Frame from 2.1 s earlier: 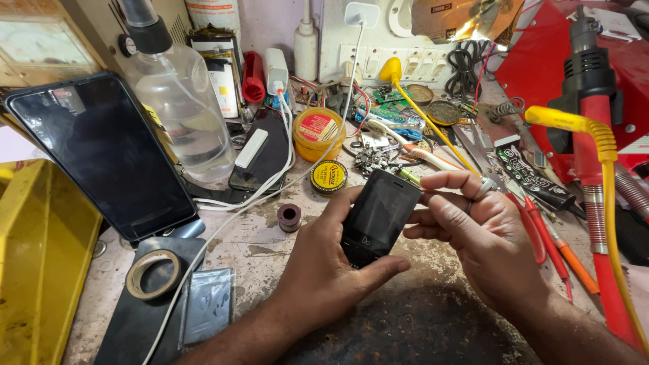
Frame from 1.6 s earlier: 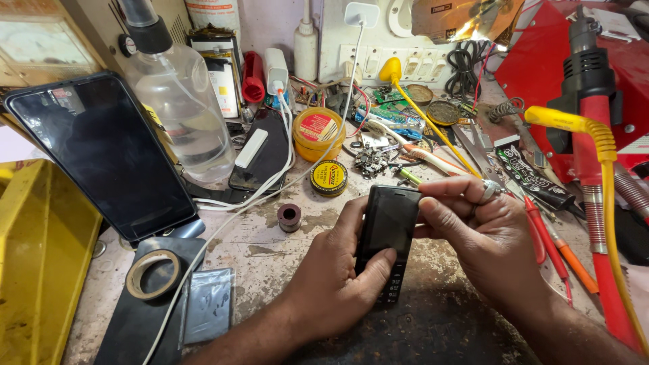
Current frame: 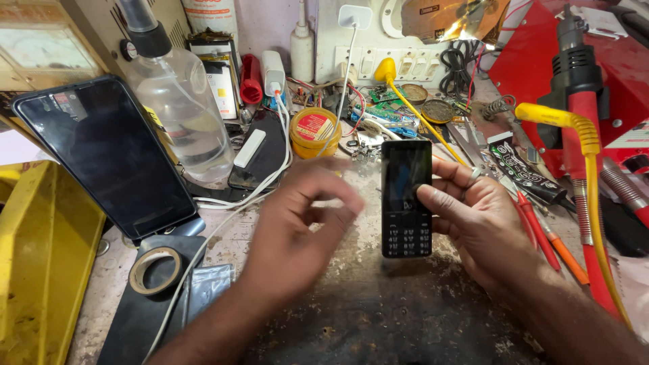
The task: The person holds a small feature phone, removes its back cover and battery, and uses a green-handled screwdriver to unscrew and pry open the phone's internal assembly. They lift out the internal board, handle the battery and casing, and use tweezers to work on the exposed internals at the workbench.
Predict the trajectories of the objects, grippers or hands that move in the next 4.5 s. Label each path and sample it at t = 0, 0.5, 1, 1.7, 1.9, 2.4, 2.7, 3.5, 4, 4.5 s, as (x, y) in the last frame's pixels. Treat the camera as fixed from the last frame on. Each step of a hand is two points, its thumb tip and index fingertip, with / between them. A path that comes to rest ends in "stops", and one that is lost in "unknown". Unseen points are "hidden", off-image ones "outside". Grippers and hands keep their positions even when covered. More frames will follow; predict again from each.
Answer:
black keypad feature phone: (407, 199) (398, 193) (388, 199) (402, 255) (409, 264) (400, 248) (375, 207) (373, 189) (372, 191) (367, 189)
left hand: (358, 206)/(358, 197) (161, 329)/(151, 296) outside/(197, 326) (421, 298)/(399, 237) (419, 309)/(395, 248) (400, 290)/(380, 222) (400, 237)/(363, 201) (383, 207)/(378, 188) (394, 221)/(383, 185) (394, 216)/(383, 187)
right hand: (428, 191)/(417, 167) (420, 188)/(411, 165) (406, 197)/(408, 148) (392, 204)/(412, 169) (408, 167)/(441, 120) (444, 150)/(476, 111) (440, 164)/(442, 185) (403, 241)/(386, 193) (395, 248)/(393, 183) (407, 231)/(408, 176)

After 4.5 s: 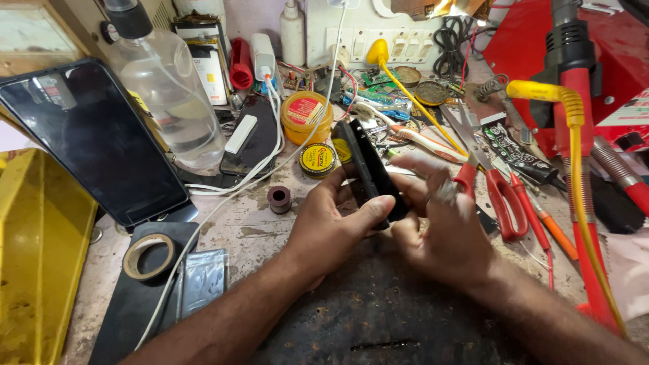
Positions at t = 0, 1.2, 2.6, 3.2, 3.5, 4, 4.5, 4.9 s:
black keypad feature phone: (361, 174) (355, 188) (365, 185) (370, 247) (371, 243) (371, 245) (375, 243) (352, 239)
phone back cover, grey inside: (381, 172) (417, 222) hidden (368, 185) stops
left hand: (388, 201)/(378, 172) (319, 158)/(385, 162) (360, 199)/(332, 146) (361, 280)/(345, 233) (366, 285)/(359, 204) (285, 148)/(283, 143) (371, 284)/(372, 215) (331, 271)/(357, 213)
right hand: (402, 215)/(402, 160) (415, 217)/(406, 201) (381, 205)/(388, 193) (454, 158)/(454, 151) (440, 191)/(449, 198) (444, 195)/(450, 174) (426, 169)/(426, 155) (432, 176)/(477, 100)

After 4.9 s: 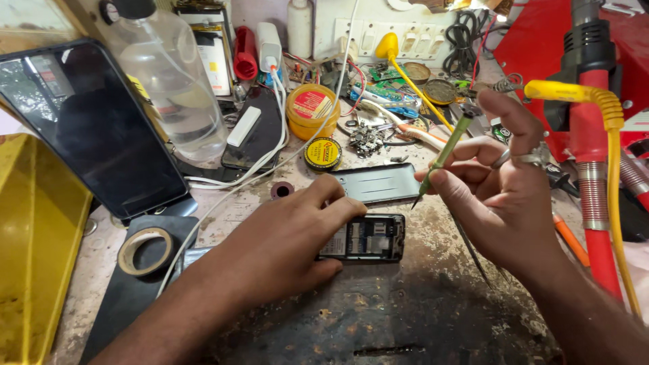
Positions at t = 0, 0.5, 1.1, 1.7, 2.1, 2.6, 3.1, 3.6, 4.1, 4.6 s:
black keypad feature phone: (355, 238) (354, 245) (356, 225) (318, 171) (340, 170) (385, 266) (373, 255) (365, 249) (335, 199) (346, 219)
green-handled screwdriver: (444, 154) (435, 167) (433, 150) (420, 254) (399, 259) (434, 174) (475, 127) (437, 162) (473, 140) (453, 154)
left hand: (332, 270)/(360, 212) (338, 278)/(352, 216) (359, 255)/(353, 203) (303, 155)/(321, 186) (328, 182)/(331, 191) (386, 302)/(377, 245) (376, 286)/(370, 230) (373, 281)/(378, 231) (332, 191)/(352, 187) (338, 181)/(373, 207)
right hand: (438, 177)/(488, 99) (420, 194)/(451, 137) (438, 168)/(450, 133) (411, 276)/(400, 264) (410, 264)/(412, 249) (430, 185)/(439, 173) (478, 145)/(462, 134) (435, 192)/(469, 145) (467, 151)/(515, 98) (457, 164)/(486, 108)

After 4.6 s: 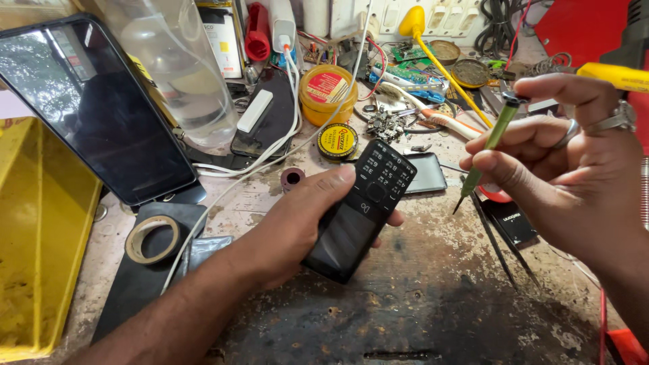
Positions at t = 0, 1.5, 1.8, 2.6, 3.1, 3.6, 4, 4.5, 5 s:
black keypad feature phone: (360, 211) (375, 242) (376, 242) (375, 242) (375, 240) (376, 242) (375, 241) (375, 240) (374, 234)
green-handled screwdriver: (489, 148) (443, 175) (433, 179) (440, 183) (446, 186) (439, 199) (444, 188) (424, 197) (447, 175)
left hand: (353, 170)/(390, 199) (385, 275)/(384, 209) (384, 276)/(385, 211) (384, 274)/(387, 209) (384, 275)/(387, 210) (385, 279)/(389, 210) (384, 276)/(388, 208) (384, 274)/(384, 210) (384, 266)/(381, 206)
right hand: (486, 154)/(523, 91) (424, 207)/(467, 153) (425, 210)/(446, 159) (444, 192)/(466, 154) (436, 208)/(468, 157) (437, 221)/(459, 176) (438, 220)/(467, 160) (424, 230)/(438, 171) (449, 197)/(475, 140)

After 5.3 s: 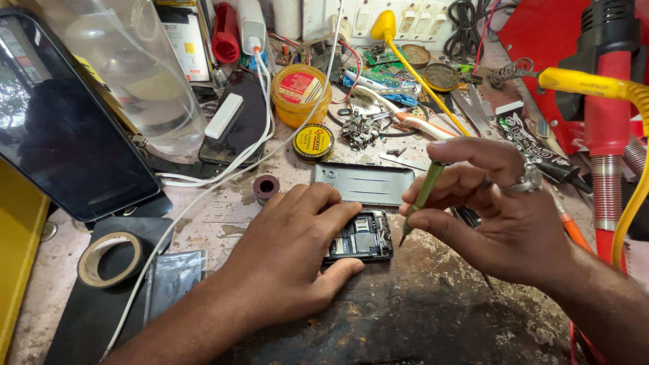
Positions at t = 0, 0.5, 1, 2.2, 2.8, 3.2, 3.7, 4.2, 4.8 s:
green-handled screwdriver: (422, 196) (416, 213) (406, 221) (410, 210) (408, 211) (409, 209) (407, 205) (405, 211) (413, 200)
left hand: (357, 270)/(353, 209) (356, 272)/(354, 209) (355, 270)/(354, 207) (355, 264)/(356, 203) (353, 261)/(358, 202) (354, 262)/(358, 202) (352, 265)/(357, 203) (352, 266)/(356, 199) (360, 262)/(358, 174)
right hand: (424, 223)/(441, 153) (413, 245)/(439, 187) (404, 252)/(418, 201) (399, 237)/(420, 189) (411, 229)/(418, 180) (398, 242)/(422, 185) (396, 241)/(421, 169) (401, 251)/(424, 180) (399, 228)/(419, 169)

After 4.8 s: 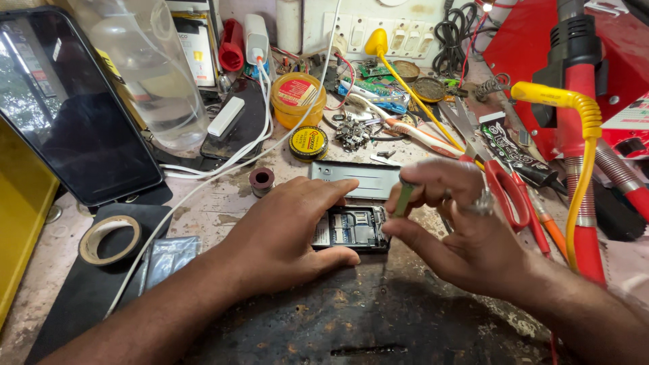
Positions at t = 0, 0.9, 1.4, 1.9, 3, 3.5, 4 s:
black keypad feature phone: (343, 229) (380, 250) (376, 249) (375, 248) (353, 231) (355, 230) (358, 231)
green-handled screwdriver: (403, 202) (419, 183) (414, 183) (409, 226) (400, 224) (390, 223) (400, 213)
left hand: (352, 263)/(351, 178) (371, 284)/(370, 209) (352, 293)/(358, 199) (355, 289)/(363, 212) (344, 267)/(349, 216) (347, 266)/(354, 212) (359, 273)/(356, 212)
right hand: (390, 230)/(408, 172) (421, 200)/(455, 143) (415, 200)/(441, 147) (411, 257)/(423, 193) (392, 256)/(424, 199) (396, 237)/(401, 199) (393, 231)/(410, 194)

